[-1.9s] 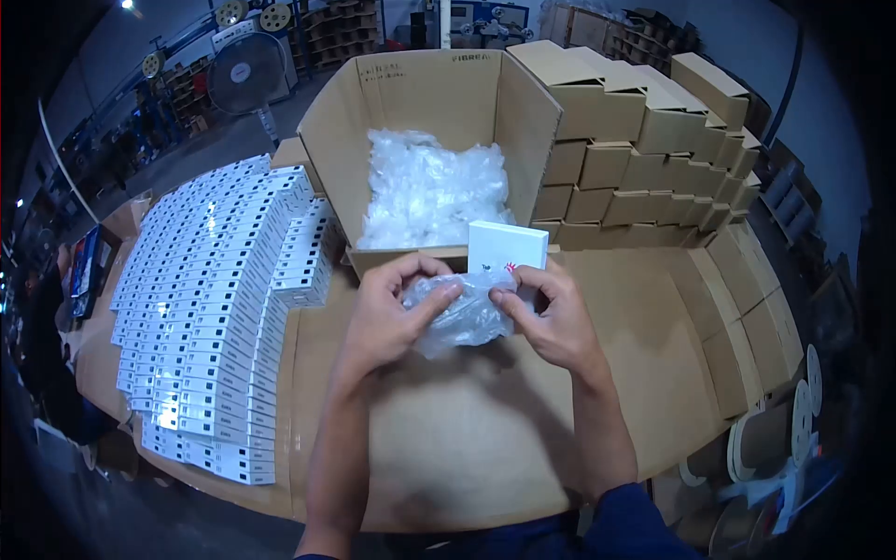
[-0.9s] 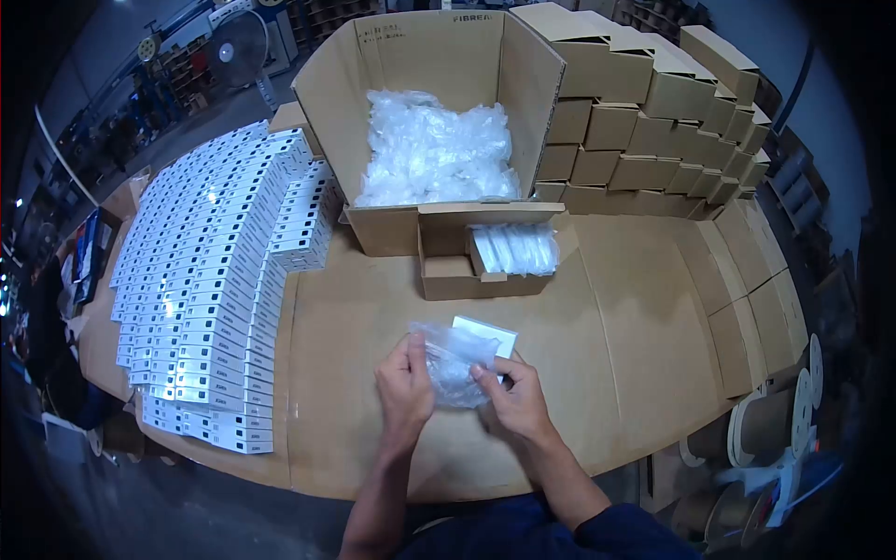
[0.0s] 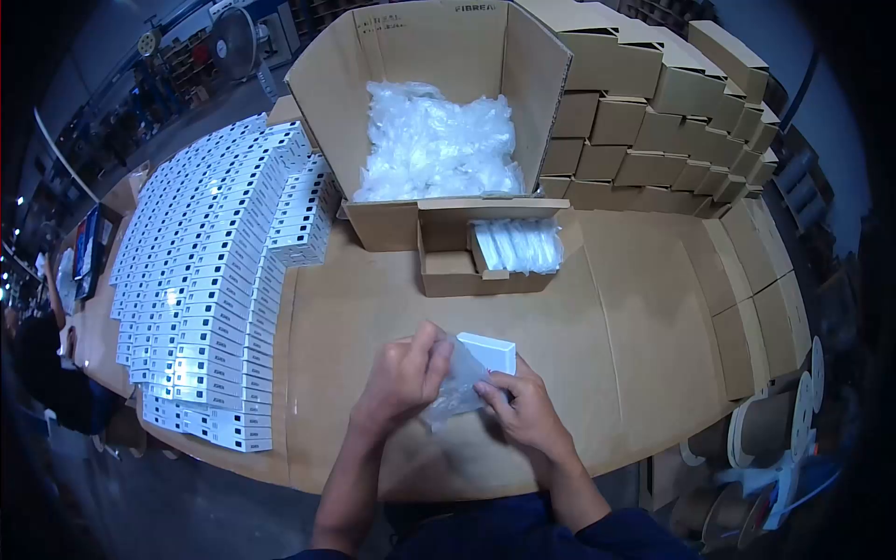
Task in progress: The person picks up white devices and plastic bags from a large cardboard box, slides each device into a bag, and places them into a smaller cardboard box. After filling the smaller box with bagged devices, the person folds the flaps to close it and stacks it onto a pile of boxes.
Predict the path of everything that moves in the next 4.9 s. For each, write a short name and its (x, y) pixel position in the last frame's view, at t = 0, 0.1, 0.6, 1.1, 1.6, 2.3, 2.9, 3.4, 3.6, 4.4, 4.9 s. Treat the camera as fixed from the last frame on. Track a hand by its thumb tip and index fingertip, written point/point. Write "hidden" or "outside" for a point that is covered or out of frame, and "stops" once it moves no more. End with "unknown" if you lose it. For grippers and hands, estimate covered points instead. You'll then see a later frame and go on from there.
white square device: (486, 360) (488, 364) (506, 348) (504, 306) (498, 333) (446, 344) (455, 366) (456, 369) (455, 370) (462, 369) (454, 365)
clear plastic bag: (455, 382) (449, 379) (449, 354) (476, 380) (463, 379) (448, 380) (451, 362) (452, 368) (454, 366) (455, 371) (449, 366)
left hand: (448, 348)/(439, 347) (434, 329)/(425, 325) (464, 372)/(447, 350) (477, 394)/(460, 365) (467, 390)/(454, 362) (417, 362)/(429, 339) (401, 359)/(419, 334) (434, 368)/(444, 351) (420, 361)/(438, 358) (445, 386)/(435, 335) (436, 379)/(445, 355)
right hand: (479, 388)/(481, 385) (483, 391)/(483, 388) (490, 378)/(486, 366) (523, 326)/(561, 308) (513, 336)/(542, 312) (497, 328)/(486, 318) (493, 353)/(488, 331) (467, 378)/(463, 363) (481, 361)/(471, 361) (469, 382)/(463, 357) (470, 377)/(464, 351)

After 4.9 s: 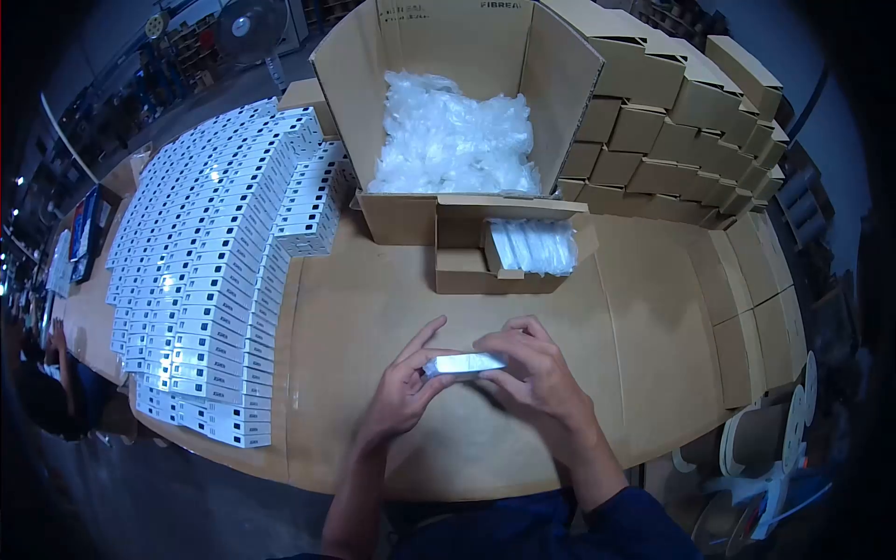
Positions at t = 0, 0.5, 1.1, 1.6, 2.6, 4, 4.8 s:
white square device: (469, 364) (485, 238) (496, 240) (498, 244) (490, 244) stops
clear plastic bag: (463, 365) (481, 234) (497, 233) (498, 238) stops
white square device: hidden hidden hidden hidden hidden (495, 82) (474, 56)
clear plastic bag: hidden hidden hidden hidden hidden (439, 132) (445, 91)
left hand: (450, 378)/(459, 354) (427, 323)/(435, 271) (434, 310)/(442, 266) (430, 306)/(443, 267) (313, 285)/(293, 248) (421, 129)/(415, 130) (434, 79)/(419, 79)
right hand: (485, 377)/(481, 350) (509, 267)/(518, 261) (497, 256)/(506, 254) (495, 264)/(501, 263) (364, 281)/(352, 242) (497, 104)/(480, 103) (457, 79)/(468, 74)

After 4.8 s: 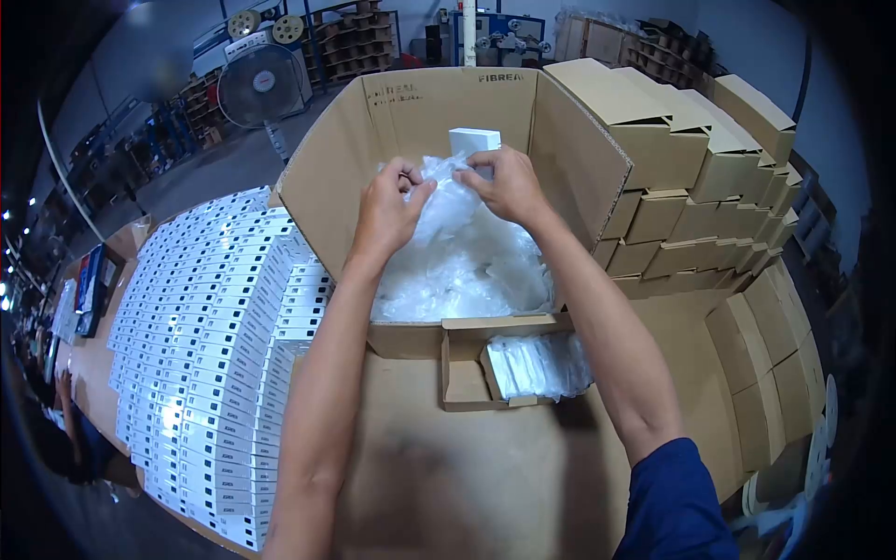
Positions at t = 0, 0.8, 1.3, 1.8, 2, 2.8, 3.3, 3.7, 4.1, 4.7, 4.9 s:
white square device: (475, 148) (526, 212) (530, 447) (531, 456) (537, 454) (523, 467) (567, 452) (539, 458) (582, 462) (492, 485) (486, 474)
clear plastic bag: (444, 196) (438, 224) (491, 490) (477, 503) (474, 495) (472, 484) (469, 495) (471, 488) (485, 488) (483, 503) (482, 503)
left hand: (430, 183)/(413, 184) (418, 243)/(417, 233) (480, 482)/(477, 480) (435, 484)/(443, 484) (414, 475)/(429, 477) (452, 498)/(439, 480) (474, 504)/(458, 480) (473, 502)/(456, 474) (479, 507)/(465, 479) (480, 510)/(467, 478) (463, 500)/(464, 471)
right hand: (457, 180)/(468, 171) (512, 234)/(503, 264) (481, 507)/(510, 463) (513, 491)/(512, 487) (521, 487)/(515, 481) (516, 488)/(501, 496) (511, 496)/(538, 478) (515, 494)/(518, 489) (585, 480)/(582, 489) (521, 519)/(493, 476) (517, 506)/(486, 473)

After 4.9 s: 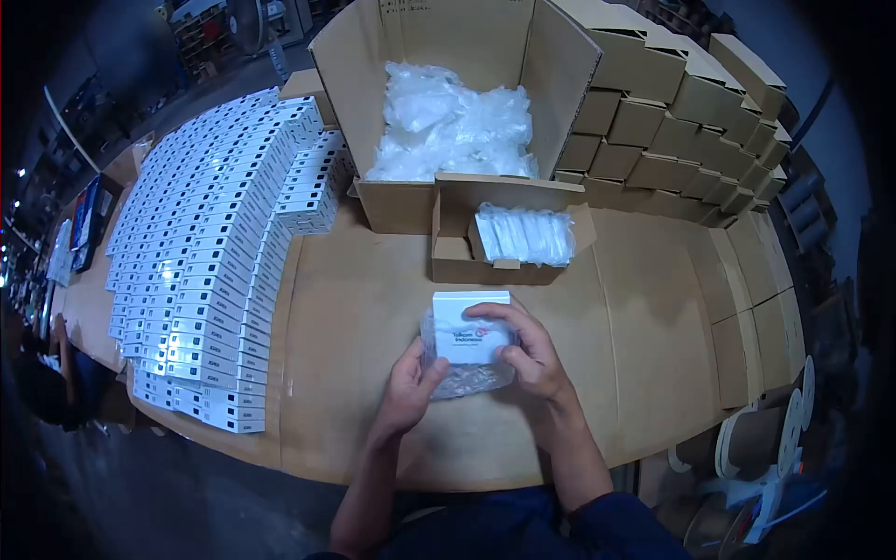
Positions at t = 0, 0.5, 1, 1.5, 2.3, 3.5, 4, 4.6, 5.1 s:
white square device: (470, 326) (448, 330) (458, 355) (466, 364) (466, 366) (477, 218) (479, 232) stops
clear plastic bag: (466, 358) (449, 353) (455, 347) (464, 359) (463, 367) (473, 214) (479, 227) stops
left hand: (447, 359)/(449, 331) (419, 352)/(428, 326) (411, 348)/(433, 326) (430, 348)/(447, 346) (412, 341)/(423, 346) (421, 303)/(436, 259) (416, 302)/(434, 258) (308, 255)/(281, 214) (297, 243)/(290, 214)
right hand: (501, 358)/(471, 316) (487, 344)/(491, 333) (494, 344)/(500, 345) (497, 350)/(509, 349) (474, 376)/(474, 352) (479, 251)/(487, 241) (479, 249)/(487, 250) (357, 267)/(347, 228) (335, 230)/(325, 189)

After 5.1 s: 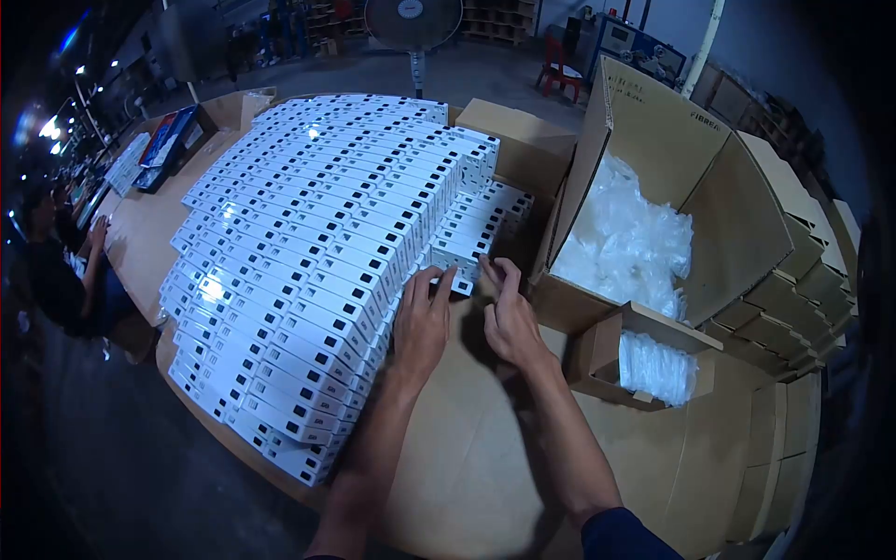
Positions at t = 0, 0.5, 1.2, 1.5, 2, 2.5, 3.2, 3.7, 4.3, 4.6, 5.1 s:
white square device: (452, 266) (532, 332) (716, 192) (704, 188) (759, 301) (680, 470) (692, 461) (631, 482) (631, 453) (619, 449) (685, 459)
clear plastic bag: hidden hidden (646, 210) (662, 195) (703, 275) (608, 471) (605, 503) (587, 498) (600, 497) (594, 492) (577, 486)
left hand: (447, 304)/(452, 271) (508, 369)/(526, 351) (633, 195)/(633, 188) (670, 174)/(659, 167) (695, 288)/(685, 279) (613, 499)/(605, 461) (597, 514)/(595, 483) (587, 503)/(578, 479) (585, 508)/(584, 484) (584, 504)/(583, 480) (576, 506)/(579, 486)
right hand: (495, 308)/(500, 260) (546, 348)/(540, 304) (684, 220)/(689, 190) (682, 204)/(684, 203) (717, 313)/(717, 319) (624, 496)/(635, 495) (638, 508)/(658, 494) (611, 523)/(618, 513) (621, 493)/(621, 479) (604, 507)/(605, 474) (674, 473)/(671, 468)

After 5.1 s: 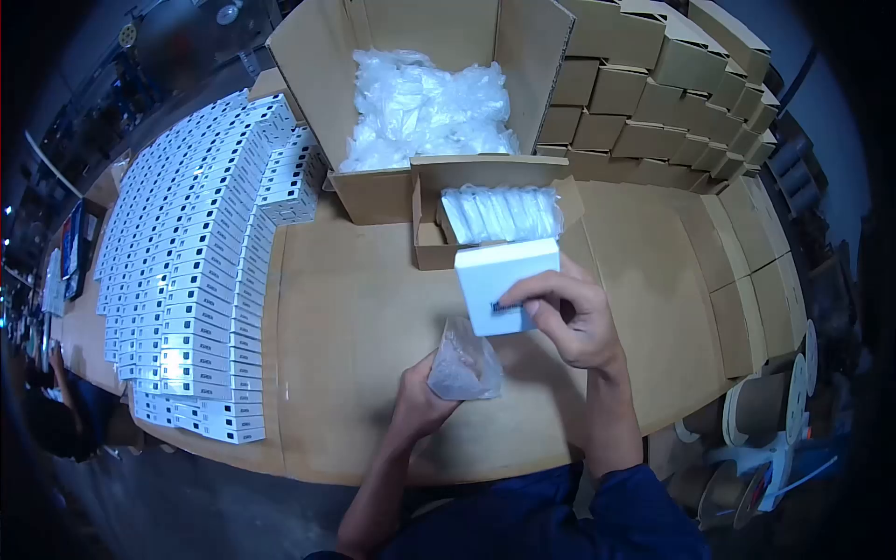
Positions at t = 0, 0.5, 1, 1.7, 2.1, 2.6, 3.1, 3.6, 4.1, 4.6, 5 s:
white square device: (508, 286) (485, 304) (453, 333) (434, 324) (441, 336) (454, 348) (455, 346) (459, 353) (453, 354) (456, 355) (434, 329)
clear plastic bag: (463, 364) (462, 361) (460, 372) (442, 360) (443, 353) (450, 338) (450, 339) (455, 344) (453, 347) (452, 356) (429, 329)
left hand: (474, 387)/(467, 364) (476, 381)/(459, 359) (477, 386)/(462, 355) (403, 346)/(425, 333) (395, 348)/(416, 325) (393, 347)/(411, 311) (395, 338)/(423, 318) (421, 338)/(443, 335) (410, 332)/(403, 302) (441, 372)/(445, 346) (431, 347)/(434, 321)
right hand: (533, 312)/(507, 304) (512, 331)/(493, 328) (475, 321)/(467, 286) (485, 329)/(477, 308) (489, 334)/(479, 331) (501, 324)/(489, 325) (468, 356)/(472, 317) (477, 338)/(470, 332) (465, 368)/(454, 344) (468, 367)/(459, 342) (476, 344)/(450, 334)

